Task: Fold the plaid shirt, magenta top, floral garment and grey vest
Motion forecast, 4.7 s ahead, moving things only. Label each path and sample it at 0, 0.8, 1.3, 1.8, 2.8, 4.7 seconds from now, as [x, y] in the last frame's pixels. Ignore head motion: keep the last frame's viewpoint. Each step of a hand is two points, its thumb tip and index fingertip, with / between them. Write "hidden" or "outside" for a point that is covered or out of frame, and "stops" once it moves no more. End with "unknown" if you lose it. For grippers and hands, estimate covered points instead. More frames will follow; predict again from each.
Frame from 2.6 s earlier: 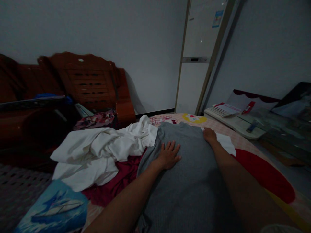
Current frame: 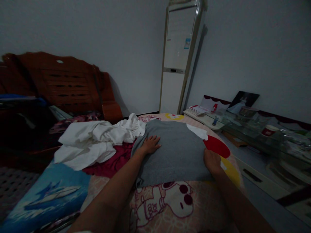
left hand: [160, 145]/[159, 138] [140, 138]/[136, 134] [144, 140]/[140, 131] [144, 138]/[139, 130] [152, 131]/[152, 133] [159, 122]/[160, 121]
right hand: [208, 153]/[205, 155] [171, 152]/[169, 153] [146, 185]/[138, 173] [142, 184]/[142, 184] [157, 173]/[163, 175] [162, 159]/[160, 160]

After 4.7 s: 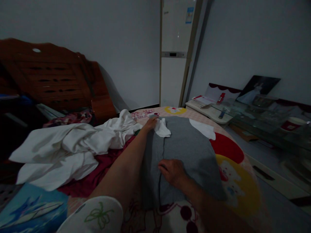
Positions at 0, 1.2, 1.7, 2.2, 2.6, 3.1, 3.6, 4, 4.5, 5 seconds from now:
left hand: [156, 119]/[158, 117] [161, 126]/[161, 126] [164, 130]/[165, 126] [162, 138]/[166, 135] [166, 142]/[171, 142] [170, 143]/[170, 133] [173, 147]/[173, 138] [173, 146]/[173, 138] [173, 146]/[173, 138] [175, 147]/[177, 139]
right hand: [159, 168]/[157, 168] [162, 165]/[159, 167] [161, 165]/[159, 167] [162, 165]/[159, 168] [162, 166]/[159, 168] [157, 175]/[157, 168] [159, 171]/[158, 168] [206, 142]/[204, 141] [211, 148]/[212, 153] [183, 153]/[182, 142]

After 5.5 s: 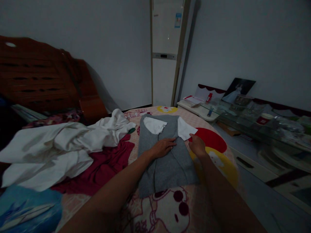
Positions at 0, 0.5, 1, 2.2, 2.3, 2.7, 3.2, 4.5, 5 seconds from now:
left hand: [171, 148]/[177, 145] [172, 148]/[178, 146] [172, 148]/[177, 146] [154, 124]/[154, 124] [156, 126]/[154, 125] [155, 120]/[156, 119] [155, 123]/[158, 121] [181, 167]/[184, 169] [178, 165]/[181, 165]
right hand: [189, 141]/[189, 134] [187, 124]/[186, 123] [162, 129]/[158, 123] [173, 150]/[172, 149] [173, 150]/[172, 149] [173, 149]/[171, 148] [169, 149]/[167, 151] [177, 142]/[175, 143] [175, 144]/[174, 145]

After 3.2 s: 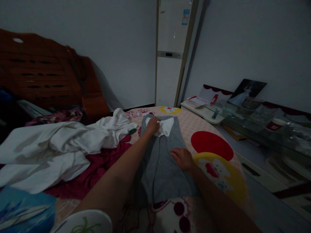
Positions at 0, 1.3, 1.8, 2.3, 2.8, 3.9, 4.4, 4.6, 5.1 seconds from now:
grey vest with white sleeves: [165, 150] [164, 153] [164, 152] [165, 152] [164, 153] [164, 155] [164, 153] [164, 152] [161, 135]
left hand: [158, 125]/[161, 122] [183, 176]/[186, 177] [181, 173]/[184, 172] [147, 149]/[149, 143] [142, 154]/[143, 148] [148, 181]/[152, 180] [156, 199]/[166, 186] [156, 188]/[161, 184] [149, 125]/[154, 125]
right hand: [171, 153]/[169, 155] [180, 147]/[178, 147] [178, 149]/[176, 150] [186, 148]/[186, 151] [183, 155]/[187, 157] [192, 171]/[183, 170] [191, 173]/[185, 170] [193, 171]/[184, 170] [180, 134]/[178, 132]

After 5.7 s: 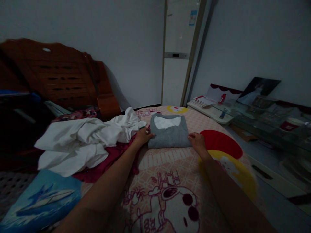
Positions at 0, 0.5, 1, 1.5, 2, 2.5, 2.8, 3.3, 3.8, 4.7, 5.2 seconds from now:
grey vest with white sleeves: [169, 132] [169, 133] [169, 131] [169, 132] [170, 132] [173, 147] stops
right hand: [189, 137]/[188, 136] [182, 132]/[183, 133] [187, 127]/[187, 126] [189, 141]/[192, 145] [188, 144]/[192, 147] [199, 153]/[206, 160] [191, 143]/[194, 147] [190, 145]/[192, 147] [189, 145]/[191, 145] [188, 146]/[190, 147] [190, 140]/[192, 141]

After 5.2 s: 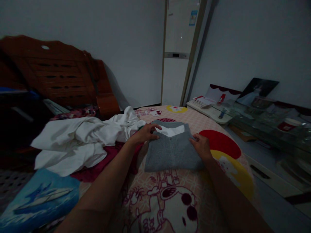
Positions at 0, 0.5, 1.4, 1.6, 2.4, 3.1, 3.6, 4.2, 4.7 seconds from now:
left hand: [158, 138]/[160, 132] [158, 138]/[155, 138] [153, 136]/[154, 132] [152, 134]/[153, 130] [165, 143]/[167, 138] [172, 140]/[171, 138] [171, 139]/[172, 138] [170, 139]/[170, 137] [158, 142]/[156, 140]
right hand: [189, 139]/[190, 140] [189, 139]/[190, 137] [171, 154]/[167, 144] [171, 154]/[168, 144] [191, 141]/[190, 137] [174, 161]/[175, 156] [172, 166]/[169, 164] [173, 155]/[176, 157] [189, 145]/[194, 148]

